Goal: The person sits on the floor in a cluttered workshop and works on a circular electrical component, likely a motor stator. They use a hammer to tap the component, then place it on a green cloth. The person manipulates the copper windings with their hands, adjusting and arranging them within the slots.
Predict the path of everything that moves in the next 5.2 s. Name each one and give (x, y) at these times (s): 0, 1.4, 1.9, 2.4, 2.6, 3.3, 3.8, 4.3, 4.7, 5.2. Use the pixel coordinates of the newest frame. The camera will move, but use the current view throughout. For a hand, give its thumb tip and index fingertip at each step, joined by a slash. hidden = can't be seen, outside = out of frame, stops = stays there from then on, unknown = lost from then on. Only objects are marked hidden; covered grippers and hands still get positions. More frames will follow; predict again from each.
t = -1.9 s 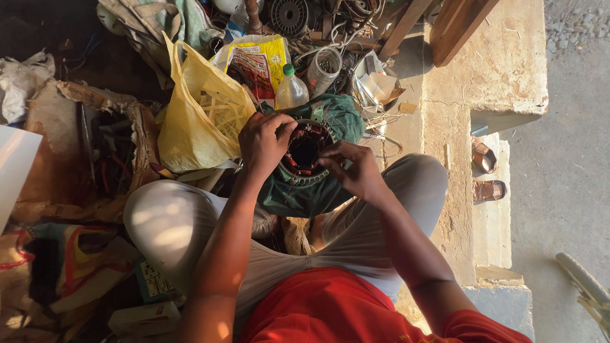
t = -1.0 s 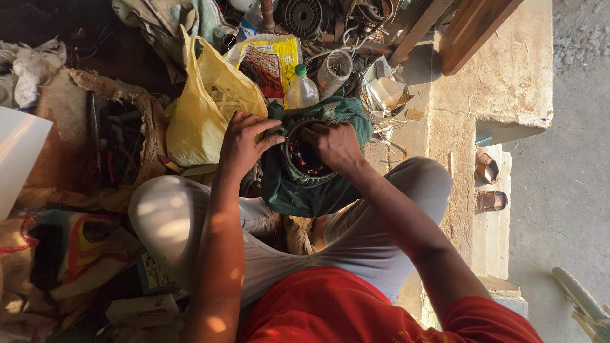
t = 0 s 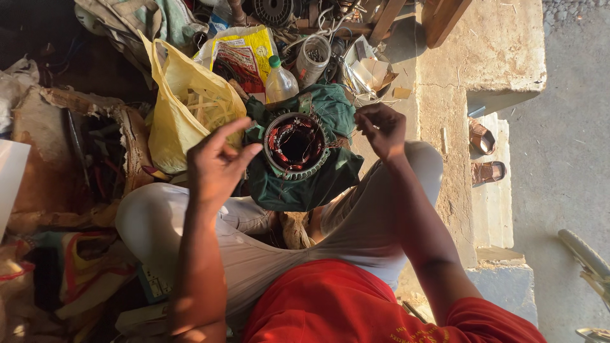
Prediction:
left hand: (264, 153)/(247, 121) (157, 194)/(186, 207) (322, 156)/(328, 140) (324, 149)/(324, 147) (319, 141)/(316, 142) (315, 145)/(311, 146) (331, 157)/(330, 146) (326, 171)/(321, 169) (304, 154)/(304, 160) (290, 139)/(294, 135)
right hand: (356, 116)/(357, 112) (376, 164)/(375, 161) (354, 204)/(355, 205) (356, 165)/(371, 146) (314, 160)/(322, 145) (319, 153)/(324, 149) (344, 146)/(343, 145) (351, 165)/(360, 155) (388, 167)/(398, 155) (310, 165)/(311, 157)

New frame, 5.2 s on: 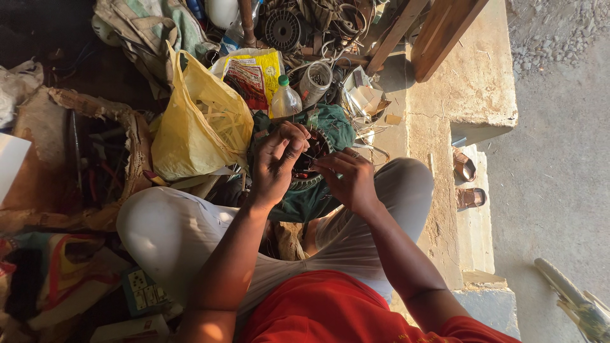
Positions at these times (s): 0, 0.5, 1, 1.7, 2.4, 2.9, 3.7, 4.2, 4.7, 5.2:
left hand: (303, 141)/(306, 138) (339, 156)/(336, 151) (339, 154)/(334, 153) (323, 171)/(316, 132) (314, 155)/(306, 142) (318, 153)/(311, 149) (307, 167)/(309, 183) (254, 205)/(278, 215) (362, 234)/(366, 192) (290, 148)/(278, 145)
right hand: (316, 169)/(318, 162) (363, 143)/(355, 147) (382, 138)/(372, 143) (351, 171)/(402, 122) (348, 171)/(355, 152) (325, 153)/(331, 140) (339, 145)/(352, 134) (342, 174)/(356, 163) (369, 181)/(356, 184) (372, 157)/(363, 155)

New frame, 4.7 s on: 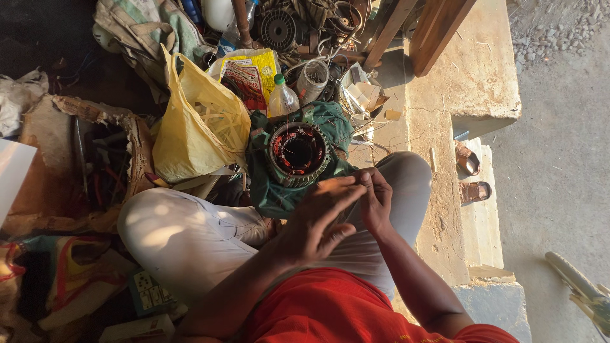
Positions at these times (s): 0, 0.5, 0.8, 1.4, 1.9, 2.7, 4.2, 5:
left hand: (355, 227)/(358, 186) (286, 146)/(274, 144) (295, 156)/(285, 147) (281, 131)/(280, 130) (281, 144)/(281, 134) (286, 120)/(297, 122) (282, 121)/(290, 114) (280, 121)/(287, 113)
right hand: (365, 176)/(352, 180) (364, 151)/(357, 150) (359, 154)/(355, 147) (355, 150)/(351, 143) (343, 142)/(331, 131) (315, 125)/(311, 86) (315, 118)/(311, 111) (309, 135)/(301, 127)

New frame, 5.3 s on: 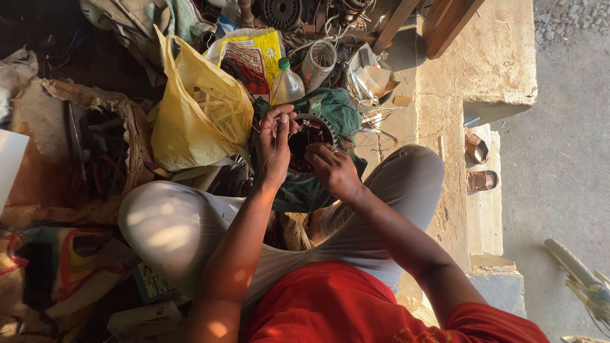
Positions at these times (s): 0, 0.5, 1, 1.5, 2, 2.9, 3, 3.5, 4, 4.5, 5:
motor stator with copper windings and wire leads: (307, 146) (304, 148) (308, 148) (306, 151) (304, 153) (303, 155) (303, 155) (304, 157) (301, 159) (301, 159) (302, 152)
left hand: (285, 117)/(292, 109) (296, 130)/(295, 116) (303, 129)/(296, 120) (306, 138)/(292, 123) (306, 134)/(289, 121) (308, 137)/(297, 126) (308, 135)/(298, 124) (303, 128)/(293, 113) (290, 123)/(280, 101) (287, 121)/(279, 92) (259, 119)/(268, 109)
right hand: (313, 161)/(307, 152) (325, 110)/(327, 105) (342, 123)/(341, 119) (316, 145)/(318, 133) (309, 144)/(315, 137) (331, 154)/(329, 153) (325, 158)/(324, 151) (356, 123)/(363, 122) (320, 153)/(305, 129) (313, 156)/(297, 139) (361, 93)/(350, 82)

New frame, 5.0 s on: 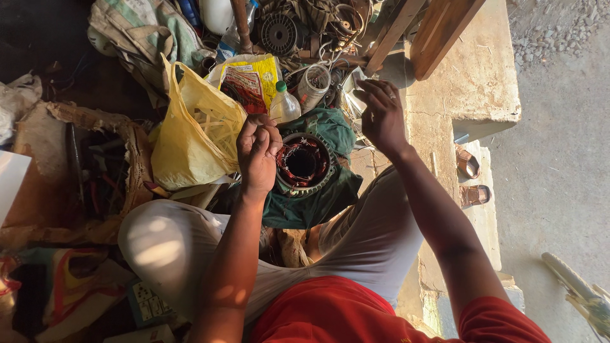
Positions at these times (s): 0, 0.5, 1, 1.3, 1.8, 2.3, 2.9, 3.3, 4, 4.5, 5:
left hand: (263, 131)/(271, 123) (256, 131)/(270, 131) (233, 151)/(241, 105) (317, 166)/(275, 104) (324, 152)/(323, 117) (330, 143)/(329, 137) (325, 143)/(327, 139) (328, 147)/(333, 142) (289, 132)/(230, 108) (339, 160)/(337, 148) (328, 150)/(333, 139)
right hand: (358, 108)/(348, 97) (326, 122)/(319, 122) (335, 119)/(333, 104) (335, 153)/(334, 142) (328, 149)/(328, 148) (357, 148)/(356, 147) (345, 168)/(322, 152) (334, 159)/(336, 152) (354, 157)/(356, 151) (396, 149)/(404, 142) (337, 163)/(339, 153)

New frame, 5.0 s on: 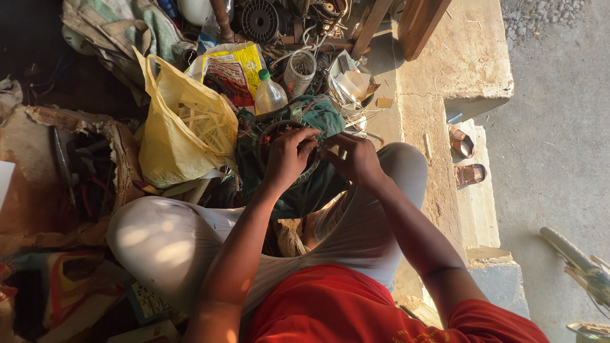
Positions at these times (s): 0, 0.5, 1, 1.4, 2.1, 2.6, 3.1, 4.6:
left hand: (314, 142)/(317, 130) (315, 141)/(311, 128) (320, 142)/(318, 139) (319, 150)/(323, 142) (313, 132)/(315, 124) (306, 155)/(303, 148) (259, 176)/(260, 182) (294, 171)/(299, 173)
right hand: (324, 155)/(326, 144) (321, 144)/(322, 141) (368, 128)/(364, 131) (344, 157)/(353, 115) (317, 151)/(326, 143) (308, 160)/(308, 154) (299, 171)/(293, 163) (306, 169)/(299, 164)

